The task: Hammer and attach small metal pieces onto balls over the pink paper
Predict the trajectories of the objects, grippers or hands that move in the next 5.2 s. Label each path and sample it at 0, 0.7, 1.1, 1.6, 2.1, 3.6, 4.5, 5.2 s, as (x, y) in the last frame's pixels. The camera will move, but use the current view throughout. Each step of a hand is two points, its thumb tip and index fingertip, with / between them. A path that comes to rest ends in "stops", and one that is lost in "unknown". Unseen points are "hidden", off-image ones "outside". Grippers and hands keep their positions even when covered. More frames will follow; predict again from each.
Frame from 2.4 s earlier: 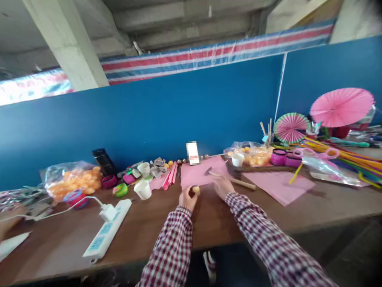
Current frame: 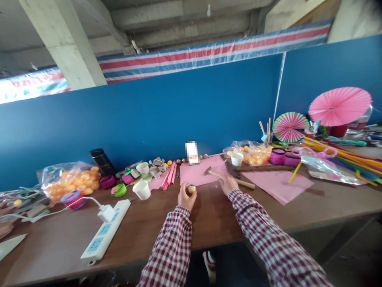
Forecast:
right hand: (221, 180)/(218, 180) (217, 182)/(216, 185) (218, 180)/(216, 181) (204, 179)/(202, 180) (199, 184)/(197, 186) (197, 188)/(196, 188) stops

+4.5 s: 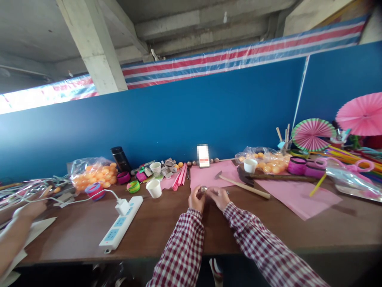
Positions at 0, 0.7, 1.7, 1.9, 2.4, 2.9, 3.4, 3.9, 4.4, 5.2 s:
wooden-handled hammer: (241, 185) (241, 185) (241, 185) (241, 185) (241, 185) (241, 185) (240, 184) (237, 181) (229, 186) (228, 184)
right hand: (207, 192)/(206, 192) (207, 192)/(205, 192) (206, 192)/(205, 188) (206, 193)/(205, 188) (207, 193)/(206, 188) (208, 190)/(206, 186) (239, 186)/(236, 180) (242, 186)/(240, 180) (235, 189)/(228, 180) (233, 189)/(228, 180)

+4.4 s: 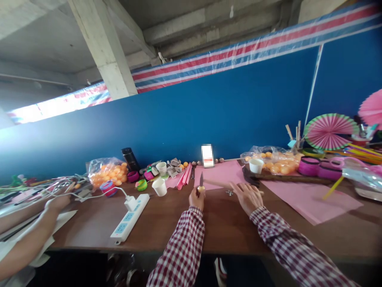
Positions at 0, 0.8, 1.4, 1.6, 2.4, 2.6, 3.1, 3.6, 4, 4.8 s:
wooden-handled hammer: (232, 187) (231, 185) (231, 185) (231, 187) (232, 184) (231, 187) (231, 185) (231, 185) (231, 185) (243, 186)
right hand: (237, 190)/(231, 181) (236, 190)/(231, 181) (237, 189)/(232, 179) (237, 189)/(231, 181) (238, 188)/(234, 179) (236, 190)/(231, 181) (236, 190)/(232, 181) (236, 190)/(232, 180) (236, 190)/(231, 181) (246, 188)/(246, 187)

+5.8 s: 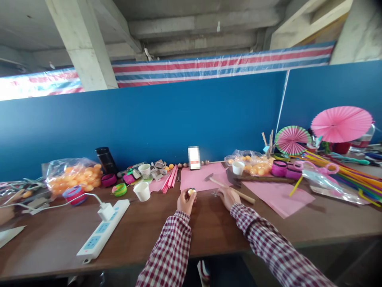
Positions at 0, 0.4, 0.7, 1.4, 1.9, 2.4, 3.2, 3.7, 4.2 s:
right hand: (219, 193)/(218, 194) (218, 186)/(218, 187) (215, 182)/(215, 183) (203, 194)/(201, 192) (202, 195)/(201, 196) (202, 196)/(201, 198) (200, 197)/(200, 199) (200, 197)/(200, 198) (199, 198)/(199, 193)

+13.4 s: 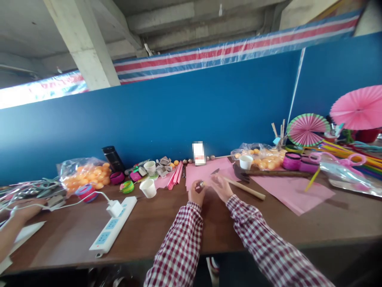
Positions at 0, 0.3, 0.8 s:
right hand: (210, 183)/(210, 178) (203, 190)/(203, 182) (206, 187)/(205, 179)

